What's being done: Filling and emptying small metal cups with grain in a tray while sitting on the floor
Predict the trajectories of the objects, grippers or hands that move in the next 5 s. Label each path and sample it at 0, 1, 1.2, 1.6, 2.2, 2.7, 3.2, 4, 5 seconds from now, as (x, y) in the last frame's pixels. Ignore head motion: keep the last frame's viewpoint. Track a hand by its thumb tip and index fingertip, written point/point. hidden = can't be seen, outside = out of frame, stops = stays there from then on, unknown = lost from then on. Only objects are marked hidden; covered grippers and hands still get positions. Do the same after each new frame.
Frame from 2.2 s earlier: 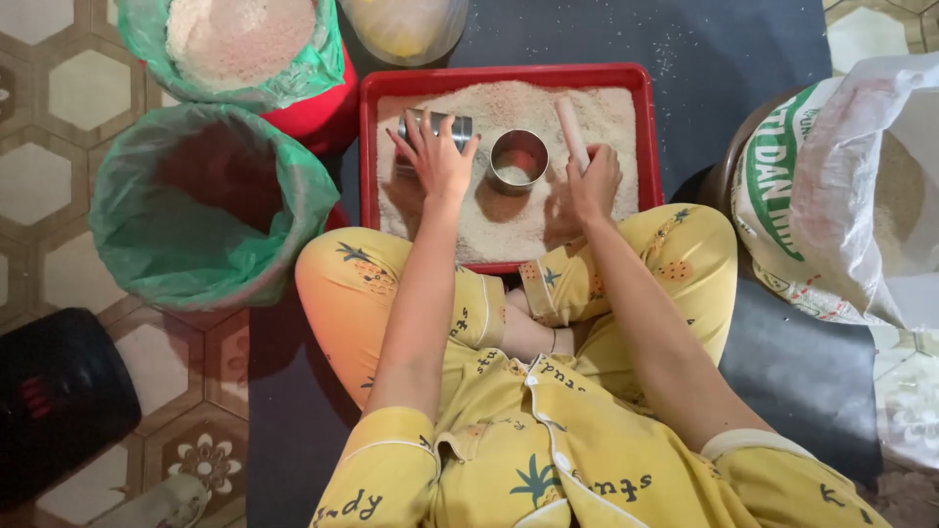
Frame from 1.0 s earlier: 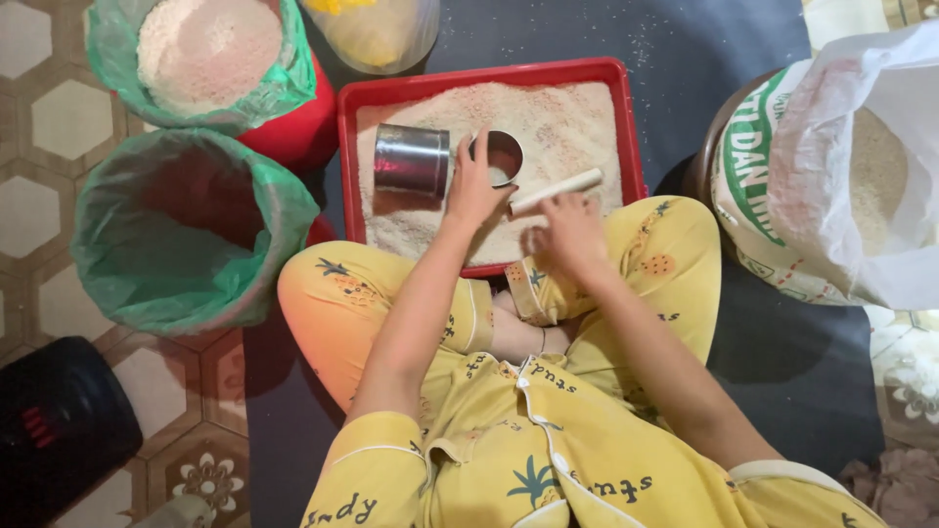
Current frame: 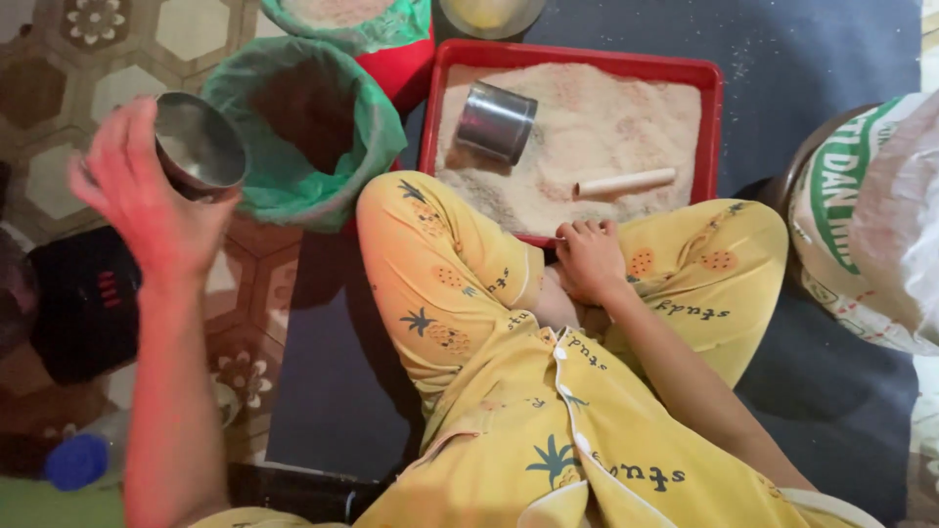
large steel cup: (496, 122) (496, 122) (496, 122) (496, 122) (525, 118) (543, 107) (531, 75) (569, 80) (477, 117)
small steel cup: (197, 145) (203, 83) (468, 118) (663, 97) (616, 130) (615, 121) (590, 118) (588, 132) (588, 132)
white plastic tube: (625, 183) (625, 183) (625, 183) (625, 183) (625, 183) (625, 183) (625, 183) (617, 186) (618, 158)
left hand: (238, 170)/(153, 101) (268, 100)/(262, 34) (493, 144)/(515, 88) (551, 135)/(522, 54) (553, 148)/(507, 95) (537, 92)/(492, 105) (528, 78)/(479, 82) (578, 143)/(583, 77) (516, 151)/(499, 97)
right hand: (561, 244)/(564, 237) (552, 235)/(552, 223) (540, 202)/(539, 164) (650, 113)/(658, 123) (605, 141)/(616, 157) (631, 127)/(622, 136) (567, 151)/(585, 143) (610, 171)/(626, 146) (609, 164)/(612, 156)

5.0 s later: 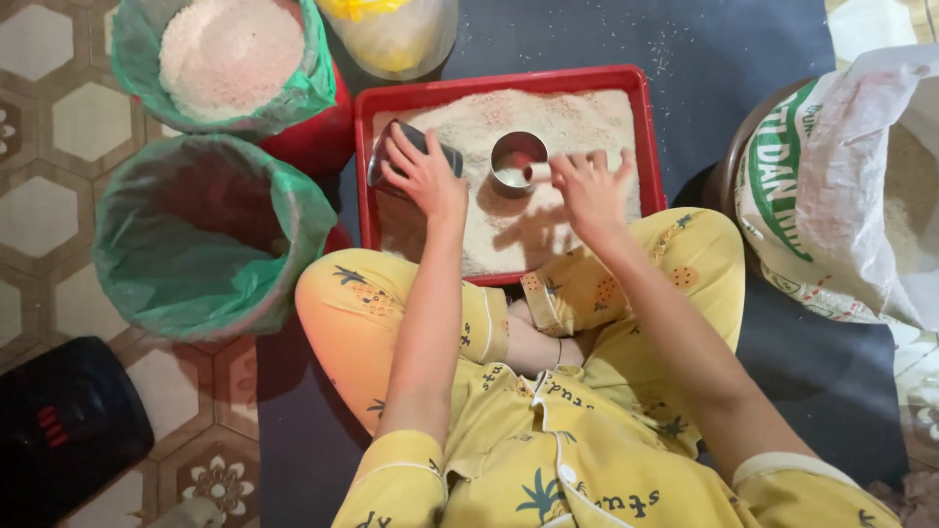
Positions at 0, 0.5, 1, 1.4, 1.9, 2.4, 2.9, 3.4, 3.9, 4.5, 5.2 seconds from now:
large steel cup: (414, 158) (421, 160) (406, 166) (406, 166) (406, 166) (406, 166) (406, 166) (406, 166) (406, 166) (440, 153) (442, 131)
small steel cup: (518, 163) (518, 163) (539, 160) (555, 171) (413, 135) (25, 225) outside (288, 181) (510, 169) (543, 142) (547, 139)
white plastic tube: (565, 170) (515, 146) (569, 204) (555, 195) stops
left hand: (462, 182)/(432, 134) (437, 163)/(426, 141) (547, 197)/(504, 140) (547, 190)/(504, 146) (392, 151)/(334, 112) (118, 230)/outside (95, 184)/(100, 128) (345, 203)/(326, 110) (504, 191)/(482, 127) (476, 174)/(432, 129) (449, 124)/(400, 131)
right hand: (556, 180)/(558, 172) (502, 151)/(492, 145) (547, 239)/(547, 227) (516, 304)/(519, 286) (517, 298)/(517, 282) (508, 286)/(509, 272) (502, 286)/(504, 273) (492, 270)/(493, 235) (514, 194)/(522, 194) (545, 153)/(547, 159) (536, 162)/(541, 161)

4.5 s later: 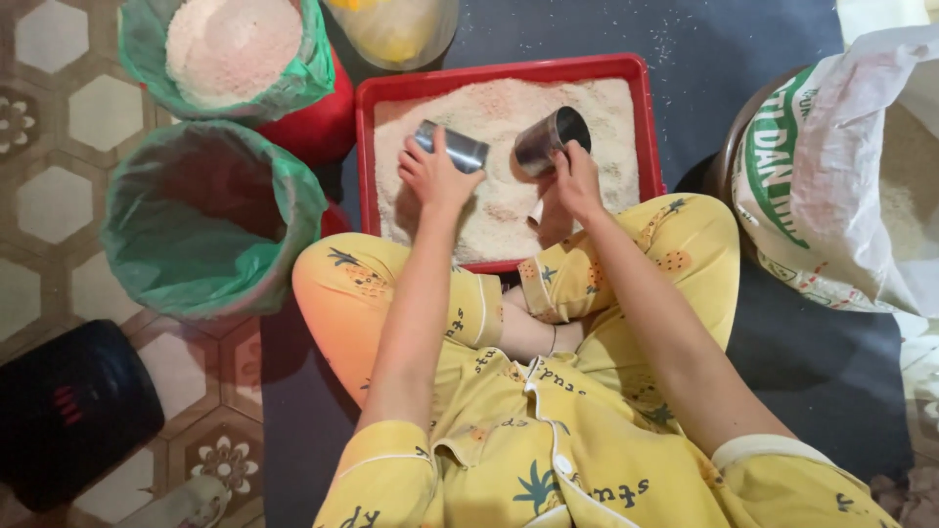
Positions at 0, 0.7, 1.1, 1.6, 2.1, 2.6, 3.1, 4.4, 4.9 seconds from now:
large steel cup: (450, 151) (452, 129) (434, 118) (477, 104) (495, 87) (417, 127) (426, 152) (413, 190) (413, 190)
small steel cup: (552, 141) (556, 138) (510, 160) (520, 157) (515, 162) (515, 162) (515, 162) (447, 139) (97, 317)
white plastic tube: (543, 210) (543, 210) (543, 210) (543, 210) (563, 180) (559, 164) (521, 132) (560, 211) (560, 211)
left hand: (485, 172)/(442, 128) (459, 122)/(411, 129) (467, 120)/(395, 101) (511, 144)/(462, 89) (522, 150)/(511, 107) (458, 132)/(389, 104) (466, 149)/(436, 132) (481, 155)/(386, 121) (180, 313)/outside
right hand: (554, 152)/(557, 158) (545, 160)/(551, 160) (516, 190)/(515, 185) (513, 188)/(515, 160) (542, 189)/(580, 166) (551, 169)/(580, 162) (536, 160)/(538, 135) (516, 254)/(516, 228) (528, 251)/(527, 231)

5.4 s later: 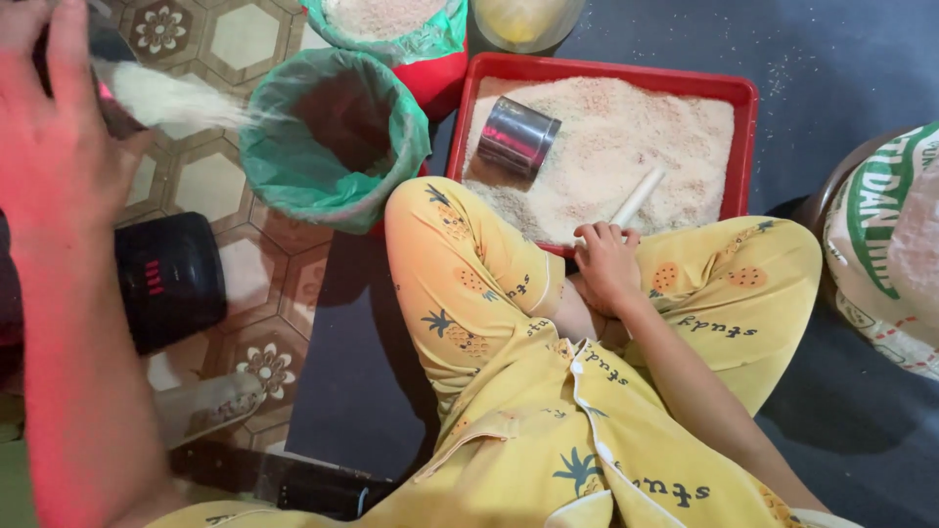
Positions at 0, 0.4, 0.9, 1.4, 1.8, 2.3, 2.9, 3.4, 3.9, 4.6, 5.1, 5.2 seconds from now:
large steel cup: (518, 138) (518, 138) (518, 138) (518, 138) (518, 138) (520, 124) (569, 132) (552, 88) (588, 85) (611, 83) (513, 129) (514, 127)
small steel cup: (81, 73) (107, 49) (261, 79) (575, 155) (592, 168) (644, 146) (625, 158) (624, 148) stops
white plastic tube: (631, 202) (631, 202) (631, 202) (641, 166) (688, 111) (688, 111) (688, 111) (688, 111) (674, 128) (662, 139) (658, 119) (647, 117)
left hand: (143, 128)/(77, 1) (156, 48)/outside (302, 87)/(316, 50) (588, 189)/(553, 119) (613, 188)/(580, 139) (537, 157)/(511, 96) (577, 125)/(526, 122) (547, 91)/(494, 92) (605, 146)/(567, 73) (609, 149)/(621, 101) (552, 144)/(505, 110) (551, 144)/(505, 110)
right hand: (580, 247)/(581, 234) (580, 247)/(581, 238) (581, 248)/(581, 238) (593, 225)/(600, 213) (600, 194)/(604, 163) (640, 159)/(641, 164) (643, 168)/(639, 172) (607, 173)/(613, 175) (654, 171)/(673, 160) (654, 188)/(670, 174) (659, 167)/(674, 156) (641, 161)/(661, 148)

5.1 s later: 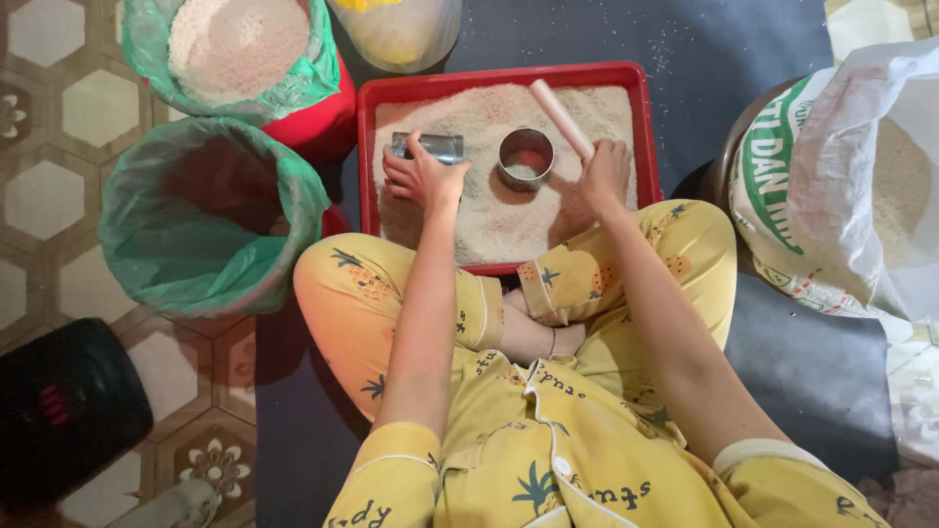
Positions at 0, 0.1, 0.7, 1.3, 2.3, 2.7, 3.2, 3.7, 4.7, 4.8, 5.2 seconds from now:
large steel cup: (427, 155) (427, 154) (424, 173) (424, 173) (424, 173) (424, 173) (424, 173) (424, 173) (479, 167) (482, 158) (450, 128)
small steel cup: (525, 158) (525, 158) (525, 158) (535, 157) (240, 156) (155, 178) (307, 135) (522, 169) (552, 166) (557, 158) (540, 159)
white plastic tube: (565, 123) (552, 125) (548, 184) (535, 236) stops
left hand: (473, 159)/(418, 134) (472, 159)/(418, 134) (498, 148)/(489, 113) (536, 185)/(525, 173) (245, 166)/(280, 136) (133, 224)/(173, 165) (316, 150)/(322, 125) (526, 202)/(513, 139) (508, 162)/(459, 145) (498, 148)/(450, 143) (478, 130)/(419, 112)
right hand: (583, 161)/(594, 148) (563, 160)/(579, 143) (585, 173)/(574, 165) (535, 194)/(570, 135) (531, 221)/(544, 171) (528, 224)/(537, 177) (530, 219)/(540, 176) (532, 191)/(537, 197) (571, 166)/(569, 165) (578, 160)/(574, 162) (540, 172)/(535, 180)

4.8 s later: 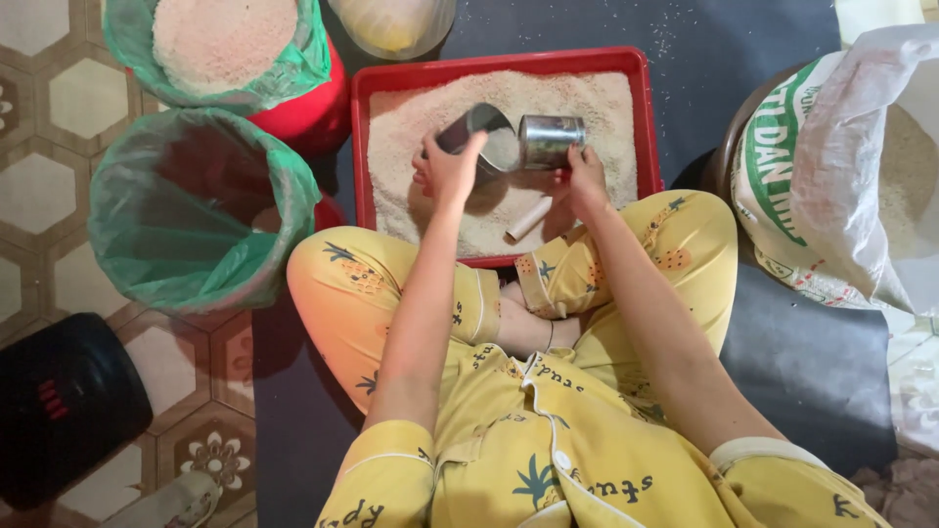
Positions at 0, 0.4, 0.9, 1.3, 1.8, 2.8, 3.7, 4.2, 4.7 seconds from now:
large steel cup: (475, 142) (441, 109) (479, 103) (488, 102) (420, 139) (407, 154) (422, 147) (419, 166) (427, 151)
small steel cup: (552, 142) (535, 143) (522, 154) (522, 154) (522, 154) (508, 148) (216, 75) (381, 33) (471, 10)
white plastic tube: (534, 216) (534, 216) (534, 216) (526, 226) (543, 155) (518, 189) stops
left hand: (491, 131)/(442, 127) (471, 112)/(409, 93) (516, 142)/(482, 94) (522, 147)/(497, 101) (467, 143)/(416, 117) (484, 138)/(471, 122) (479, 102)/(475, 104) (465, 99)/(453, 99) (474, 113)/(464, 111)
right hand: (573, 145)/(569, 147) (535, 157)/(530, 165) (541, 202)/(546, 177) (541, 205)/(535, 189) (543, 163)/(547, 156) (489, 177)/(528, 117) (307, 88)/(293, 62) (158, 116)/(124, 91) (486, 89)/outside

